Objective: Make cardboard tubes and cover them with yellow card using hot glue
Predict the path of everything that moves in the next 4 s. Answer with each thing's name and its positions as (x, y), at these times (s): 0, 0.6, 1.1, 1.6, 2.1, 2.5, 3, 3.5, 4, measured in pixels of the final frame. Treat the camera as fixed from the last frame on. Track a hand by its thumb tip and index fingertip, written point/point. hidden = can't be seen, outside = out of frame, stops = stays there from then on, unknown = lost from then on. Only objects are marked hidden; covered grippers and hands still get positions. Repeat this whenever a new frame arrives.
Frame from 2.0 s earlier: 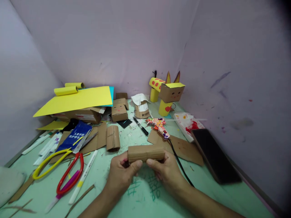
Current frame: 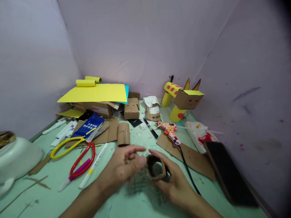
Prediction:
brown cardboard tube: (156, 168) (157, 159) (153, 160) (162, 149) (157, 150) (158, 148) (158, 158) (158, 154) (159, 150)
brown cardboard tube: (124, 134) (124, 134) (124, 134) (128, 138) (141, 148) (142, 148) (143, 153) (145, 153) (149, 162)
left hand: (145, 159)/(147, 152) (149, 159)/(148, 148) (147, 157)/(144, 149) (132, 139)/(123, 124) (145, 157)/(145, 144) (148, 158)/(145, 146) (137, 144)/(131, 141) (141, 143)/(139, 131) (143, 149)/(141, 141)
right hand: (149, 180)/(147, 152) (152, 175)/(149, 151) (152, 177)/(145, 159) (155, 157)/(158, 144) (151, 161)/(152, 146) (152, 160)/(160, 137) (170, 149)/(163, 146) (160, 207)/(156, 190) (166, 173)/(169, 174)

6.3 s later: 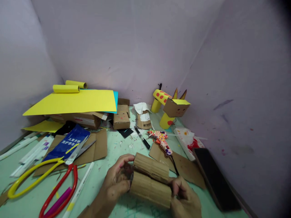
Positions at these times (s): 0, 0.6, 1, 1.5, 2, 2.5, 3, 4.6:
brown cardboard tube: (152, 168) (146, 174) (145, 176) (159, 188) (156, 183) (142, 178) (146, 161) (130, 149)
brown cardboard tube: (151, 190) (142, 195) (145, 199) (137, 170) (134, 171) (124, 163) (127, 162) (115, 148)
left hand: (132, 182)/(134, 159) (131, 176)/(131, 159) (127, 179)/(127, 180) (144, 172)/(136, 155) (147, 186)/(138, 168) (130, 163)/(125, 157) (133, 169)/(126, 155) (108, 157)/(108, 146)
right hand: (170, 195)/(175, 201) (163, 197)/(165, 201) (165, 193)/(177, 211) (158, 179)/(169, 190) (155, 195)/(154, 195) (151, 165)/(147, 157) (142, 174)/(147, 145) unknown

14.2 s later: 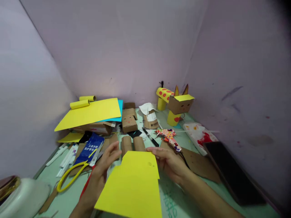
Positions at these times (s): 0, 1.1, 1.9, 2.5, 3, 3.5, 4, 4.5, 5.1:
brown cardboard tube: (139, 145) (139, 145) (151, 172) (164, 201) (167, 208) (170, 211) (171, 216) (167, 216) (165, 211)
yellow card strip: (134, 182) (158, 163) (160, 171) (156, 166) stops
right hand: (151, 151)/(148, 149) (171, 174)/(176, 168) (173, 176)/(166, 168) (192, 188)/(181, 179) outside/(184, 204) outside/(186, 210) outside outside outside

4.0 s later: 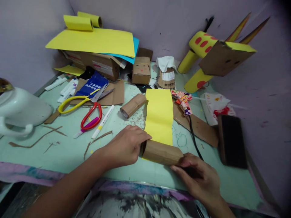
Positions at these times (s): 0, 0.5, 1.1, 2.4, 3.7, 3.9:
brown cardboard tube: (161, 153) (160, 153) (159, 150) (159, 144) (163, 146) (164, 144)
left hand: (138, 144)/(152, 142) (142, 160)/(164, 153) (149, 152)/(161, 144) (147, 154)/(160, 143) (151, 146)/(163, 136) (152, 144)/(161, 134)
right hand: (174, 165)/(181, 170) (172, 162)/(179, 167) (179, 164)/(185, 164) (180, 155)/(183, 160) (172, 152)/(170, 146) (172, 148)/(170, 145)

